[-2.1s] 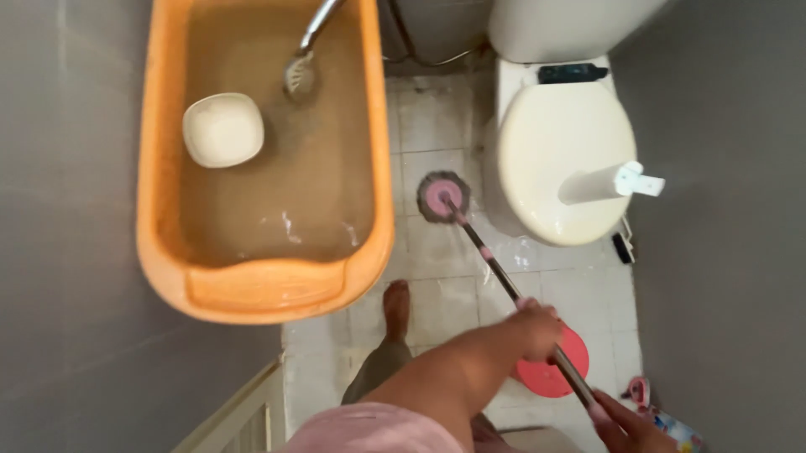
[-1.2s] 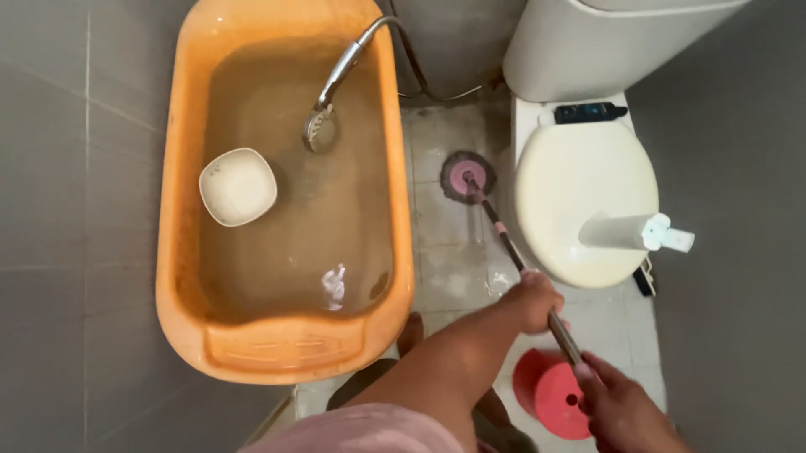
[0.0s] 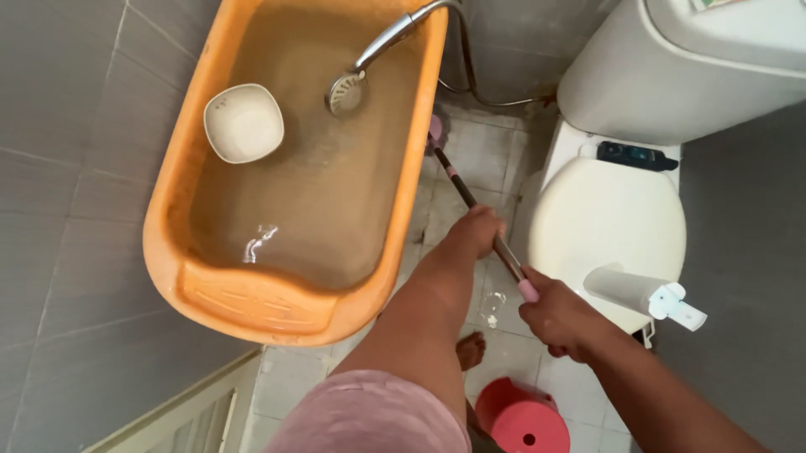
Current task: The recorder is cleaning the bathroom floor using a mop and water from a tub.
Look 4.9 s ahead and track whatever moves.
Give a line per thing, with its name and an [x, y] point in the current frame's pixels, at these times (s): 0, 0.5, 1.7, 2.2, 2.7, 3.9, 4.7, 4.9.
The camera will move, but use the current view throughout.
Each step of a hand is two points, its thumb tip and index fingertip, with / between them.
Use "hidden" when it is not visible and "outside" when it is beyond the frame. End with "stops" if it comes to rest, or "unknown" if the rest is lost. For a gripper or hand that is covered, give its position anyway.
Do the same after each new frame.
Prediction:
spin mop with pink and metal handle: [466, 196] [515, 220] [552, 142] [550, 137] [510, 135] [542, 149] [565, 166] [548, 163]
left hand: [497, 246]/[505, 241] [554, 274]/[564, 281] [597, 169]/[602, 167] [604, 152]/[605, 154] [562, 154]/[561, 152] [586, 175]/[592, 174] [615, 190]/[624, 188] [584, 190]/[594, 188]
right hand: [531, 310]/[528, 267] [610, 345]/[616, 312] [678, 200]/[661, 179] [688, 185]/[670, 164] [641, 173]/[622, 155] [677, 211]/[659, 188] [718, 223]/[696, 199] [687, 223]/[667, 198]

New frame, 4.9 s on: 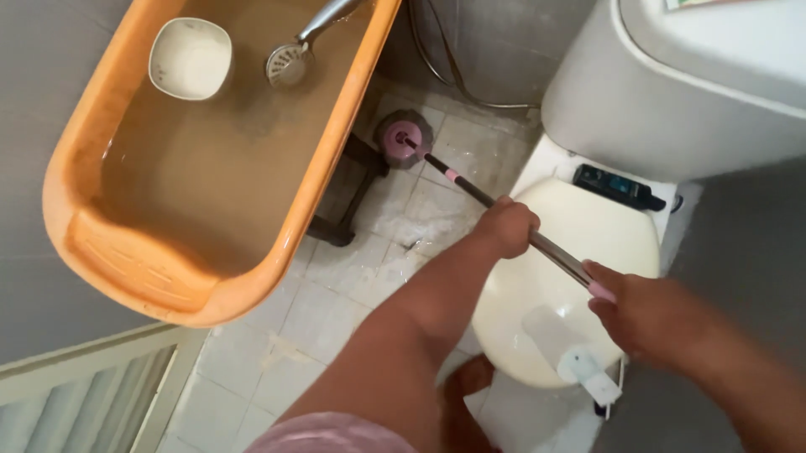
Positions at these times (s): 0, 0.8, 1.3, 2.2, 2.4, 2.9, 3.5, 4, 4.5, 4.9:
spin mop with pink and metal handle: [479, 195] [470, 279] [430, 315] [403, 397] [405, 411] [423, 315] [396, 390] [372, 379] [375, 407] [382, 439]
left hand: [522, 234]/[534, 235] [515, 310]/[527, 310] [477, 361]/[484, 362] outside outside [414, 390]/[444, 389] [347, 435]/[380, 422] [263, 411]/[284, 392] [218, 425]/[231, 400] [187, 447]/[195, 420]
right hand: [597, 302]/[590, 266] [598, 432]/[582, 379] outside/[509, 450] outside outside [414, 431]/[434, 396] outside outside outside outside

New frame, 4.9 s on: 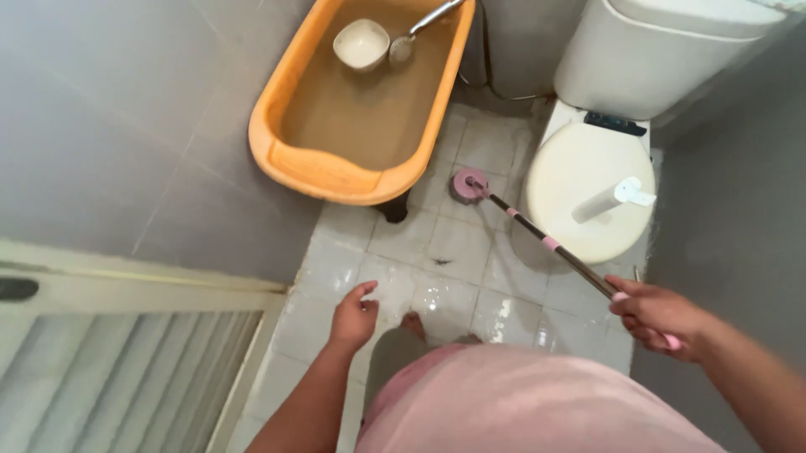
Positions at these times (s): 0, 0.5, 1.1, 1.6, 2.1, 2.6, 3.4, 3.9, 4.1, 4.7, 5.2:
spin mop with pink and metal handle: [539, 234] [501, 257] [383, 293] [319, 273] [311, 246] [314, 248] [302, 244] [305, 273] [301, 279] [320, 273] [324, 292]
cream plastic water scoop: [361, 44] [361, 44] [361, 44] [361, 44] [361, 44] [374, 36] [358, 127] [388, 127] [449, 194] [519, 358] [528, 271]
left hand: [373, 302]/[374, 284] [396, 320]/[392, 293] [417, 292]/[418, 279] [335, 259]/[336, 275] [306, 234]/[312, 248] [316, 230]/[326, 245] [305, 223]/[318, 238] [325, 250]/[332, 267] [323, 253]/[333, 270] [341, 249]/[352, 268] [344, 267]/[350, 290]
right hand: [613, 304]/[610, 279] [596, 316]/[584, 290] [368, 296]/[359, 295] [391, 215]/[405, 199] [373, 83]/[385, 95] [375, 64]/[379, 77] [385, 133]/[377, 130] [423, 147]/[412, 147] [479, 223]/[468, 203] [544, 378]/[540, 369] [538, 282]/[546, 283]

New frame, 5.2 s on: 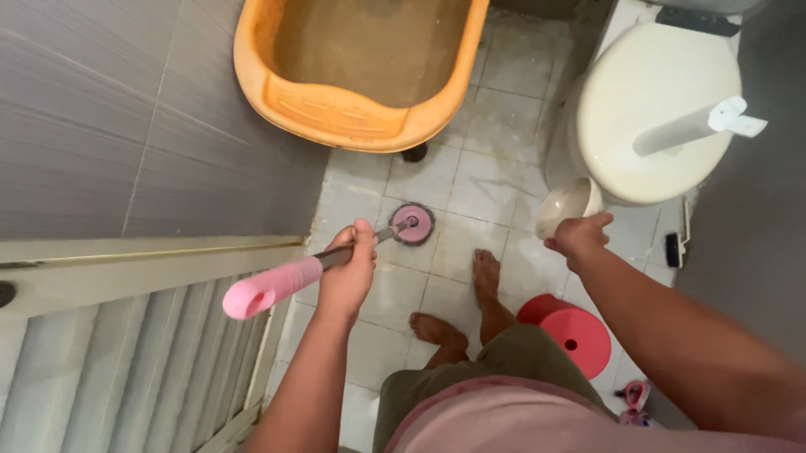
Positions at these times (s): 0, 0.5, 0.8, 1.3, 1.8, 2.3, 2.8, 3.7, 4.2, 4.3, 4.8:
spin mop with pink and metal handle: [343, 253] [326, 266] [310, 264] [290, 281] [299, 329] [303, 371] [300, 363] [274, 332] [276, 343] [279, 351] [294, 372]
cream plastic water scoop: [568, 209] [607, 149] outside [391, 14] [338, 15] [174, 182] [132, 220] [371, 56] [306, 42] [270, 85] [103, 291]
left hand: [363, 223]/[372, 248] [347, 233]/[350, 262] [327, 231]/[334, 260] [300, 241]/[315, 262] [305, 289]/[319, 298] [305, 331]/[321, 334] [307, 331]/[319, 341] [274, 298]/[295, 302] [275, 311]/[295, 311] [276, 318]/[295, 318] [290, 344]/[308, 346]
right hand: [576, 219]/[583, 219] [604, 177]/[651, 144] [511, 30]/outside [405, 40]/outside [375, 36]/[365, 26] [236, 164]/[198, 127] [223, 190]/[152, 172] [388, 55]/[386, 38] [348, 55]/[337, 50] [316, 84]/[295, 69] [178, 247]/[118, 232]

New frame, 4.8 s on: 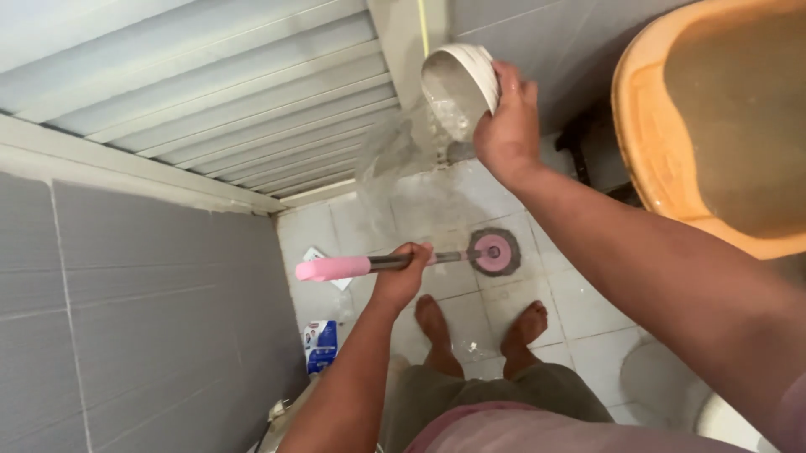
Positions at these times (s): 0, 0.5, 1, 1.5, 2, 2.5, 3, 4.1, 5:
spin mop with pink and metal handle: [403, 260] [399, 258] [433, 236] [445, 247] [438, 242] [412, 215] [419, 212] [497, 205] [553, 195]
cream plastic water scoop: [460, 91] [633, 103] [744, 194] [731, 147] [708, 219] [542, 366] [563, 321] outside [733, 175]
left hand: [428, 247]/[427, 261] [431, 247]/[432, 258] [466, 223]/[469, 236] [476, 226]/[477, 248] [471, 224]/[455, 250] [455, 215]/[430, 230] [459, 214]/[433, 227] [533, 213]/[506, 223] [590, 205]/[566, 211]
right hand: [496, 121]/[498, 69] [651, 153]/[677, 95] [745, 207]/[805, 194] [721, 186]/[712, 178] [721, 255]/[728, 227] [545, 393]/[549, 386] [563, 333]/[553, 332] [783, 248]/outside [727, 205]/[731, 196]

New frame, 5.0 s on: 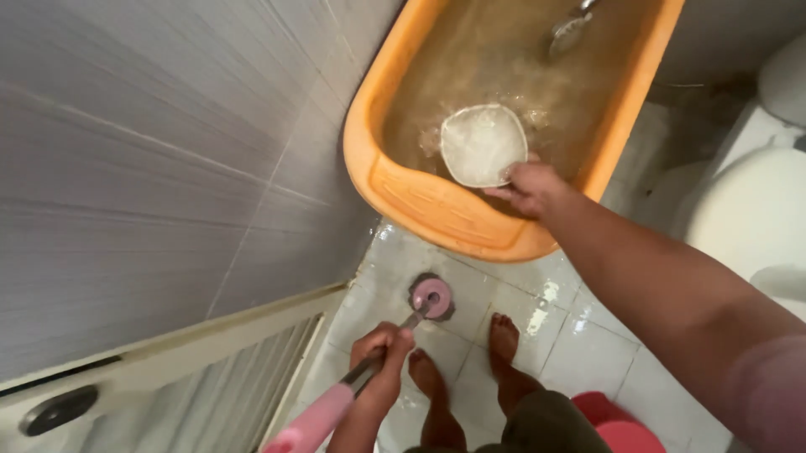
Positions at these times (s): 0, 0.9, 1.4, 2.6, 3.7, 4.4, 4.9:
spin mop with pink and metal handle: [374, 360] [410, 386] [458, 401] [409, 363] [371, 302] [415, 303] [502, 339]
cream plastic water scoop: [484, 146] outside [690, 404] [652, 307] [466, 171] [538, 172] [759, 423]
left hand: [407, 332]/[397, 355] [460, 382]/[434, 395] [503, 388]/[479, 410] [449, 348]/[429, 370] [397, 280]/[389, 301] [452, 292]/[434, 312] [540, 343]/[512, 355]
right hand: [503, 170]/[500, 157] outside [690, 423]/[725, 440] [636, 338]/[706, 323] [482, 182]/[485, 168] [567, 207]/[570, 169] outside/[777, 440]

